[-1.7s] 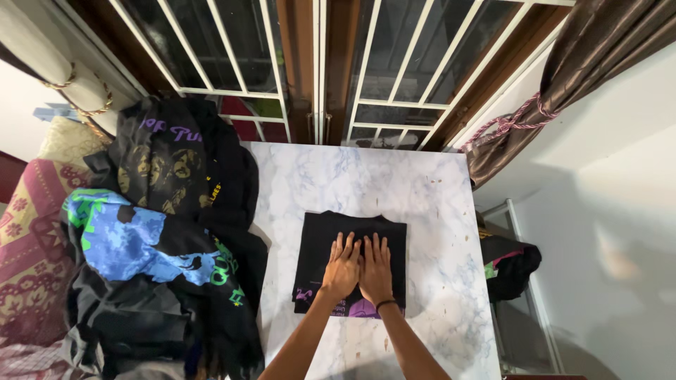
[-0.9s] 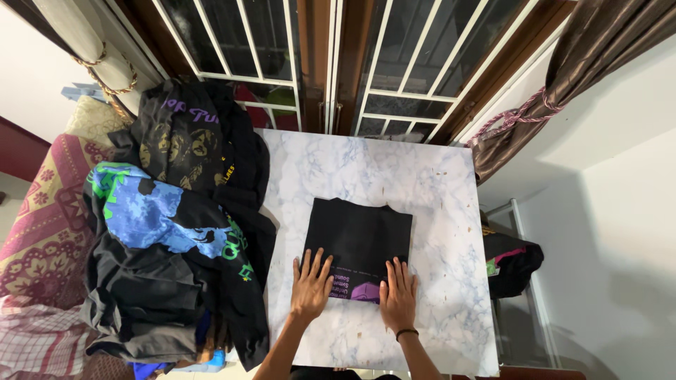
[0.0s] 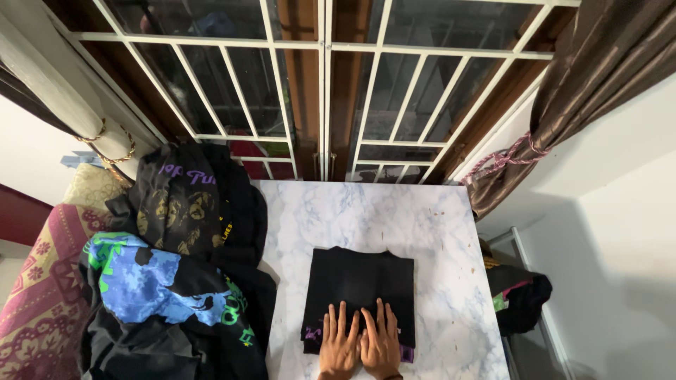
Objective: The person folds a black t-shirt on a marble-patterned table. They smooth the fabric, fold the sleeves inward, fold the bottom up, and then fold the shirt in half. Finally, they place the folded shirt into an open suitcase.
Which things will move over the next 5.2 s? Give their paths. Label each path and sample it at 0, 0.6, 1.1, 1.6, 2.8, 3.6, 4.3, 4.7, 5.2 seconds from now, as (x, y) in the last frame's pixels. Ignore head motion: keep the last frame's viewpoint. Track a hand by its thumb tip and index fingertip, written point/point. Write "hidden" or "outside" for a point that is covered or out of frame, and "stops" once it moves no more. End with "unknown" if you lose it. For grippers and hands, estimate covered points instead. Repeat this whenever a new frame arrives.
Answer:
left hand: (360, 336)/(355, 311) (340, 328)/(325, 303) (323, 355)/(314, 332) (308, 351)/(299, 341) (304, 348)/(294, 350) (300, 340)/(294, 348) (298, 329)/(292, 331) stops
right hand: (365, 332)/(366, 309) (376, 333)/(384, 309) (393, 348)/(400, 326) (398, 341)/(403, 327) (309, 257)/(311, 244) (309, 248)/(315, 246) (311, 259)/(306, 271) (318, 251)/(317, 243) (393, 334)/(385, 328)

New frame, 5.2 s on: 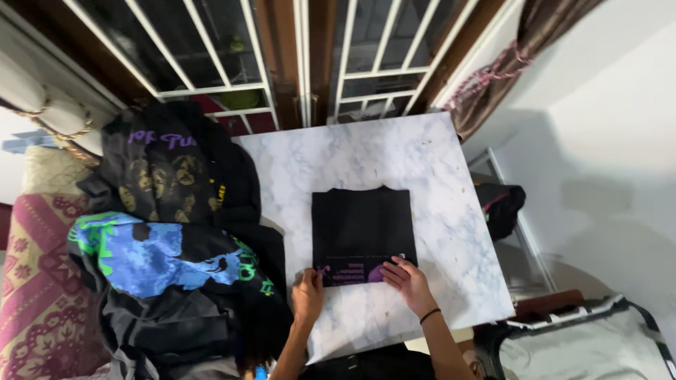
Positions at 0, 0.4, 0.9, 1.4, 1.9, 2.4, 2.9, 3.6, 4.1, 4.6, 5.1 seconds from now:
black t-shirt with purple print: (363, 236) (369, 251) (375, 247) (370, 246) (369, 247) (372, 249) stops
left hand: (319, 274)/(314, 274) (348, 303)/(341, 307) (390, 227)/(392, 224) (388, 192)/(384, 190) (392, 197)/(386, 186) (418, 210)/(399, 188) (402, 208)/(386, 191) (368, 235)/(344, 222) (358, 228)/(324, 221) (355, 226)/(323, 218) (358, 225)/(327, 209)
right hand: (404, 261)/(394, 257) (417, 262)/(419, 259) (431, 258)/(431, 257) (436, 264)/(435, 267) (432, 261)/(432, 266) (432, 258)/(432, 264) (434, 253)/(438, 254) (385, 244)/(387, 214) (374, 222)/(378, 193) (371, 220)/(377, 186) (375, 223)/(388, 193)

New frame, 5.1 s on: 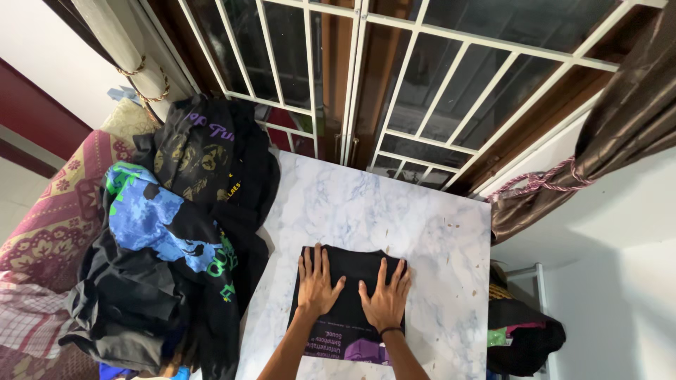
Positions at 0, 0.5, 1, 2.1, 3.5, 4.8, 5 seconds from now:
black t-shirt with purple print: (350, 303) (350, 304) (348, 302) (344, 292) (347, 296) (349, 295) (365, 276)
left hand: (344, 277)/(321, 248) (347, 276)/(324, 247) (353, 273)/(353, 251) (342, 287)/(330, 262) (335, 326)/(323, 298) (346, 311)/(346, 290) (365, 294)/(371, 268)
right hand: (362, 283)/(386, 258) (366, 278)/(392, 255) (354, 272)/(359, 252) (360, 289)/(372, 267) (372, 328)/(376, 308) (365, 328)/(371, 317) (369, 319)/(375, 304)

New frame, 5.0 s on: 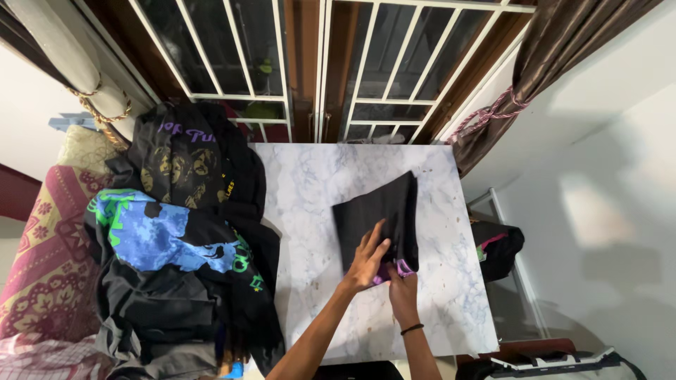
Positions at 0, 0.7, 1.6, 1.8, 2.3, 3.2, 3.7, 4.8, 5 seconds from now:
black t-shirt with purple print: (377, 230) (360, 252) (358, 270) stops
left hand: (387, 242)/(381, 221) (324, 256)/(315, 244) (328, 305)/(305, 283) (348, 272)/(337, 253) (352, 256)/(331, 236) (322, 318)/(316, 324) (321, 322)/(317, 328) (354, 264)/(352, 263) (370, 242)/(368, 234)
right hand: (390, 266)/(390, 252) (349, 293)/(348, 277) (406, 295)/(419, 280) (390, 268)/(390, 249) (370, 255)/(377, 229) (409, 297)/(412, 301) (414, 300)/(413, 303) (403, 237)/(403, 233) (393, 226)/(393, 220)

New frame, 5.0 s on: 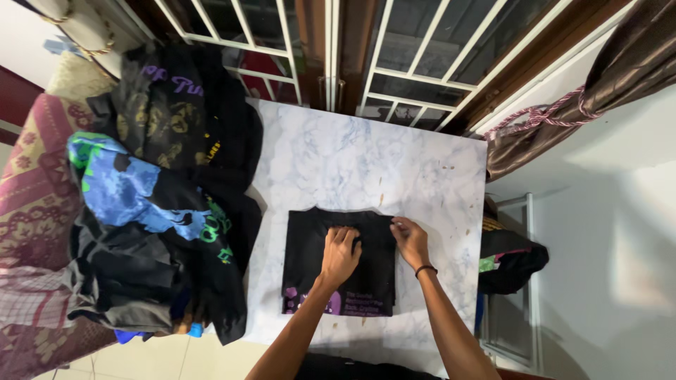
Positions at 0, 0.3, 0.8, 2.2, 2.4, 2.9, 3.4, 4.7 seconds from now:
left hand: (358, 243)/(357, 235) (377, 228)/(372, 223) (373, 225)/(370, 226) (360, 230)/(360, 222) (315, 235)/(314, 227) (326, 265)/(312, 239) (324, 258)/(314, 230) (320, 274)/(310, 244)
right hand: (392, 227)/(395, 220) (393, 223)/(394, 222) (387, 223)/(393, 222) (387, 224)/(397, 226) (389, 222)/(397, 224) (355, 273)/(364, 250) (351, 270)/(363, 249) (351, 276)/(369, 257)

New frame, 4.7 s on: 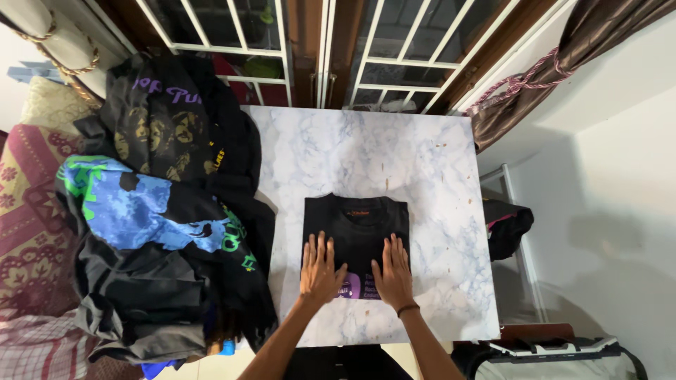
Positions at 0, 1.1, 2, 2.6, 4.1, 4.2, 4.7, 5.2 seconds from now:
left hand: (345, 264)/(330, 237) (340, 231)/(320, 208) (352, 233)/(350, 211) (353, 233)/(344, 217) (351, 232)/(324, 199) (351, 231)/(324, 199) (341, 245)/(329, 214) (349, 272)/(341, 248)
right hand: (374, 260)/(388, 238) (375, 234)/(391, 211) (358, 237)/(366, 210) (359, 235)/(371, 215) (373, 229)/(390, 206) (373, 229)/(390, 207) (377, 231)/(390, 213) (373, 263)/(382, 244)

